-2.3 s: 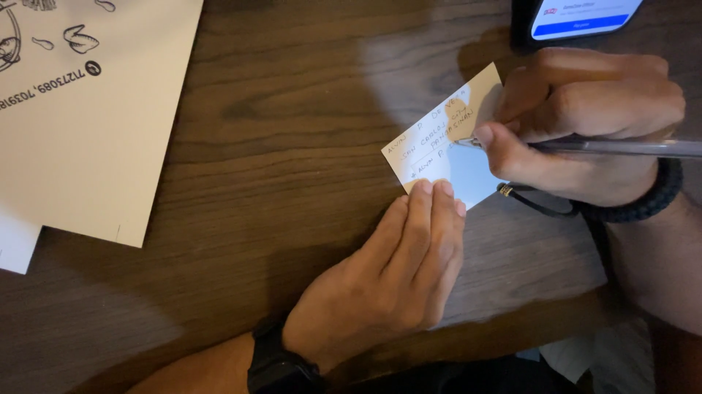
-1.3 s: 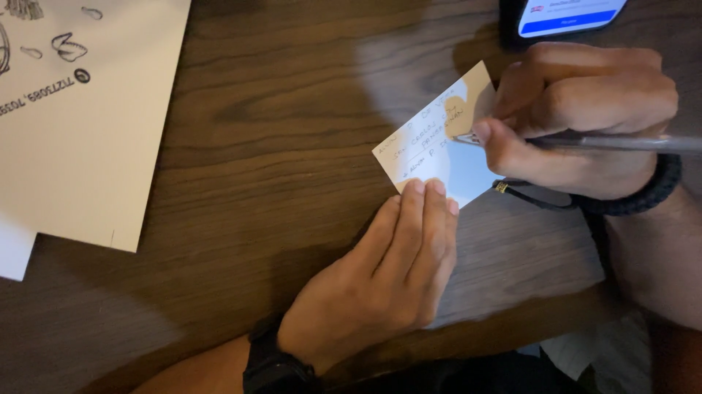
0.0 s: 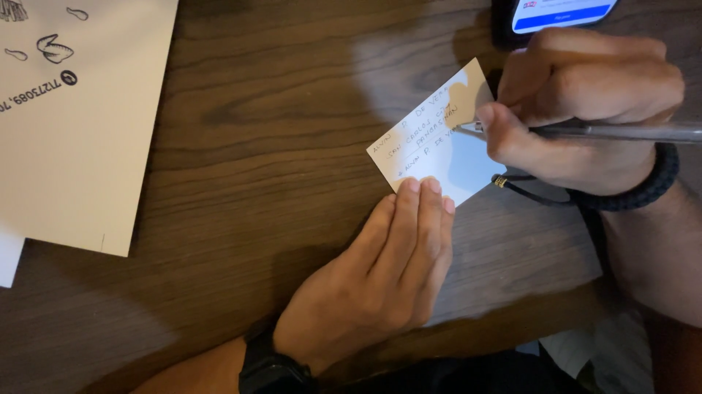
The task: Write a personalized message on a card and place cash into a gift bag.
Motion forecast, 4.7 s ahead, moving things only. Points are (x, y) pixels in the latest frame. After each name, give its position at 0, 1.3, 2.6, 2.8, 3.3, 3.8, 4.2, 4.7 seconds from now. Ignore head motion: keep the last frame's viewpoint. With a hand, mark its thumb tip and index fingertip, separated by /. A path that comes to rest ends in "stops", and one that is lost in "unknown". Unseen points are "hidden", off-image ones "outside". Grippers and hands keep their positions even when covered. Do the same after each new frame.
clear ballpoint pen: (587, 131) (570, 182) (561, 175) (561, 175) (572, 169) (630, 171) outside outside
small white notched card with handwriting: (441, 140) (444, 151) (441, 137) (440, 137) (442, 137) (453, 158) (464, 174) (466, 190)
left hand: (444, 235)/(448, 195) (441, 270)/(447, 218) (441, 255)/(446, 199) (440, 246)/(446, 197) (442, 251)/(448, 195) (445, 264)/(455, 218) (448, 283)/(463, 236) (453, 288)/(463, 249)
right hand: (470, 107)/(532, 135) (444, 178)/(497, 188) (442, 173)/(491, 180) (445, 164)/(498, 181) (454, 159)/(509, 173) (515, 157)/(546, 161) outside outside

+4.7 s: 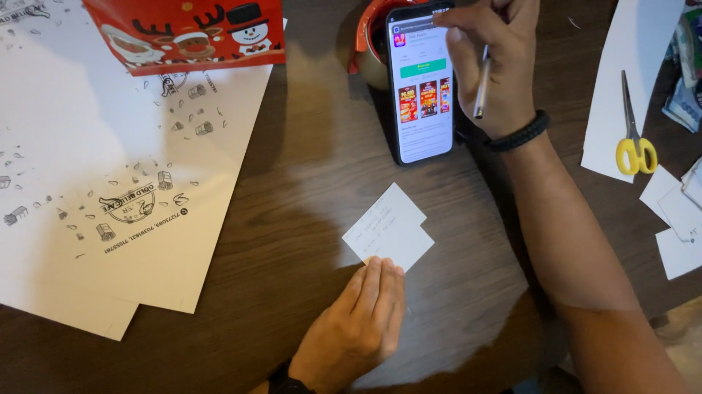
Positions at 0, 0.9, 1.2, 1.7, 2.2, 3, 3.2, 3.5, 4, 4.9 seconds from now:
clear ballpoint pen: (484, 70) (482, 74) (481, 74) (500, 68) (477, 87) (520, 70) (550, 59) (558, 60) hidden hidden
small white notched card with handwriting: (388, 230) (389, 232) (389, 232) (388, 234) (389, 234) (389, 234) (388, 234) (388, 233) (385, 226) (388, 202)
left hand: (393, 295)/(398, 270) (393, 292)/(398, 272) (393, 293)/(398, 272) (393, 295)/(399, 273) (393, 297)/(398, 273) (393, 299)/(399, 274) (394, 299)/(400, 274) (393, 297)/(401, 272) (394, 290)/(397, 265) (394, 264)/(395, 241)
right hand: (454, 23)/(439, 23) (447, 28)/(434, 31) (444, 29)/(434, 32) (473, 15)/(457, 10) (454, 28)/(438, 23) (497, 11)/(489, 32) outside/(534, 36) outside/(540, 25) (359, 94)/(374, 108) (399, 195)/(423, 199)

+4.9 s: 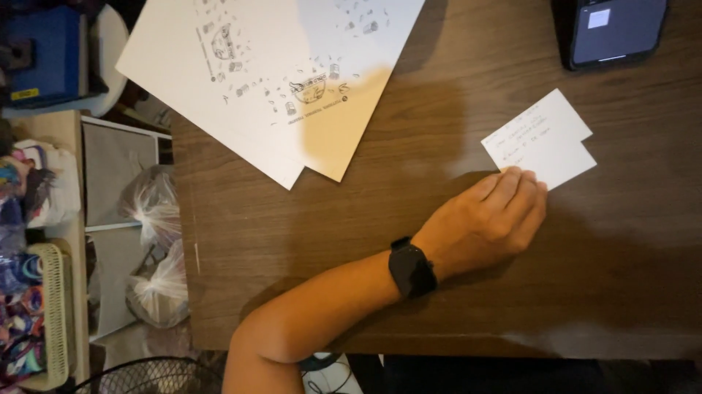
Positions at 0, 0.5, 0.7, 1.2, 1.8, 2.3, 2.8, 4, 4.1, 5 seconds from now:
clear ballpoint pen: hidden (700, 109) (668, 140) (648, 139) (621, 141) (623, 143) (623, 144) (627, 144) (629, 143) (643, 136)
left hand: (532, 205)/(538, 186) (530, 208)/(535, 188) (542, 217)/(549, 193) (542, 210)/(546, 183) (536, 200)/(537, 177) (538, 201)/(538, 176) (536, 200)/(537, 175) (540, 199)/(538, 175) (540, 199)/(537, 175) (539, 193)/(539, 176)
right hand: (555, 135)/(586, 141) (586, 154)/(626, 148) (558, 160)/(596, 149) (547, 151)/(596, 157) (536, 147)/(576, 159) (538, 150)/(582, 158) (539, 148)/(584, 159) (549, 142)/(596, 157) (550, 140)/(596, 155) (560, 139)/(613, 147)

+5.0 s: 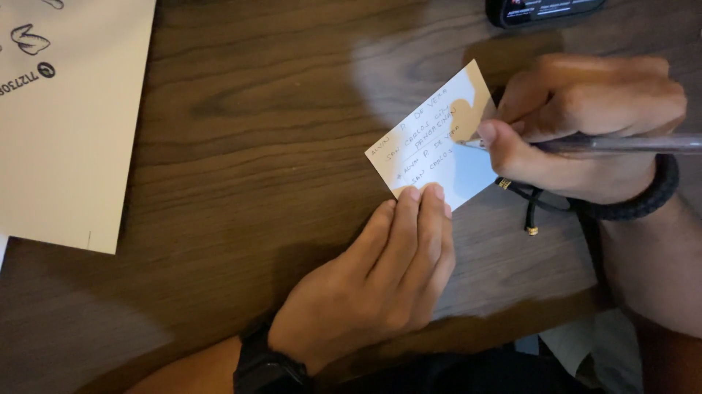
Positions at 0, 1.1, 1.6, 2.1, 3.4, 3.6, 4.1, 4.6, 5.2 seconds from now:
clear ballpoint pen: (587, 144) (609, 132) (617, 181) (589, 187) (581, 189) (584, 189) (584, 189) (596, 183) (602, 178)
small white notched card with handwriting: (438, 143) (446, 139) (447, 140) (447, 143) (452, 150) (451, 153) (446, 145) (446, 141) (446, 139)
left hand: (444, 233)/(443, 198) (449, 226)/(449, 202) (446, 252)/(450, 203) (447, 242)/(454, 204) (444, 250)/(451, 215) (446, 250)/(455, 208) (450, 240)/(453, 202) (447, 239)/(452, 200) (452, 239)/(454, 202)
right hand: (472, 128)/(541, 150) (491, 115)/(559, 140) (505, 176)/(561, 155) (471, 175)/(532, 193) (480, 172)/(527, 196) (480, 175)/(531, 193) (481, 170)/(532, 191) (488, 162)/(539, 184) (489, 159)/(544, 179)

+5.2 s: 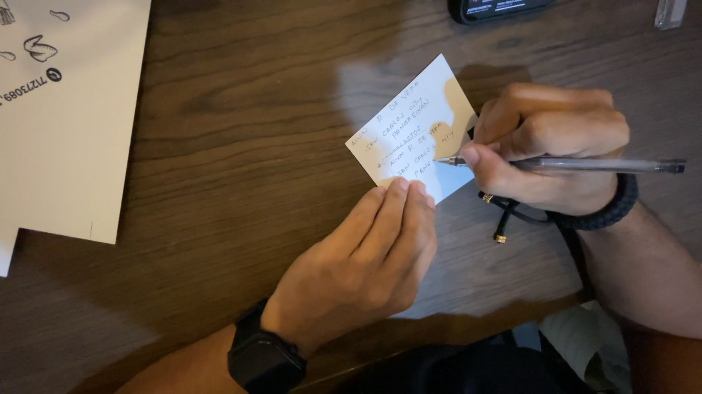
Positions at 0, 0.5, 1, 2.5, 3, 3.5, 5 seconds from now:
clear ballpoint pen: (559, 164) (563, 160) (570, 158) (584, 151) (534, 128) (575, 185) (541, 189)
left hand: (426, 228)/(426, 194) (425, 226)/(426, 195) (426, 227)/(428, 197) (429, 219)/(430, 195) (435, 247)/(432, 213) (432, 245)/(433, 210) (423, 232)/(423, 211)
right hand: (458, 153)/(510, 169) (459, 151)/(507, 165) (466, 142)/(519, 162) (477, 122)/(526, 155) (538, 139)/(484, 132) (485, 157)/(492, 144) (437, 183)/(480, 202)

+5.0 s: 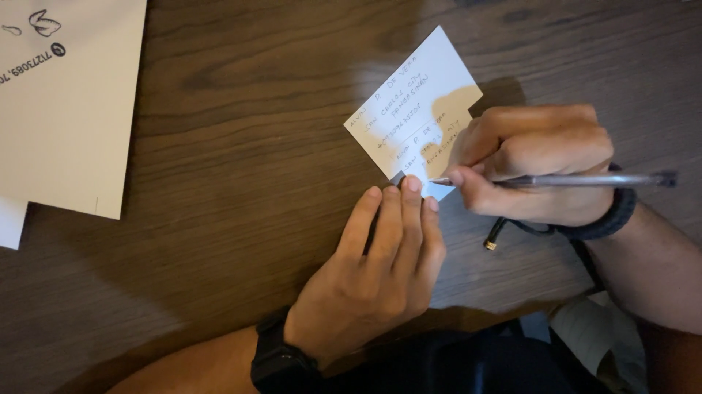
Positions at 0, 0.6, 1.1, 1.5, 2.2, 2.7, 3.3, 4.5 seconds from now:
clear ballpoint pen: (554, 181) (557, 183) (554, 183) (557, 183) (568, 176) (570, 178) (571, 176) (575, 167)
right hand: (444, 174)/(488, 194) (445, 168)/(496, 193) (446, 171)/(491, 193) (445, 172)/(492, 193) (455, 165)/(507, 188) (459, 165)/(513, 186) (459, 162)/(514, 183) (463, 155)/(516, 176)

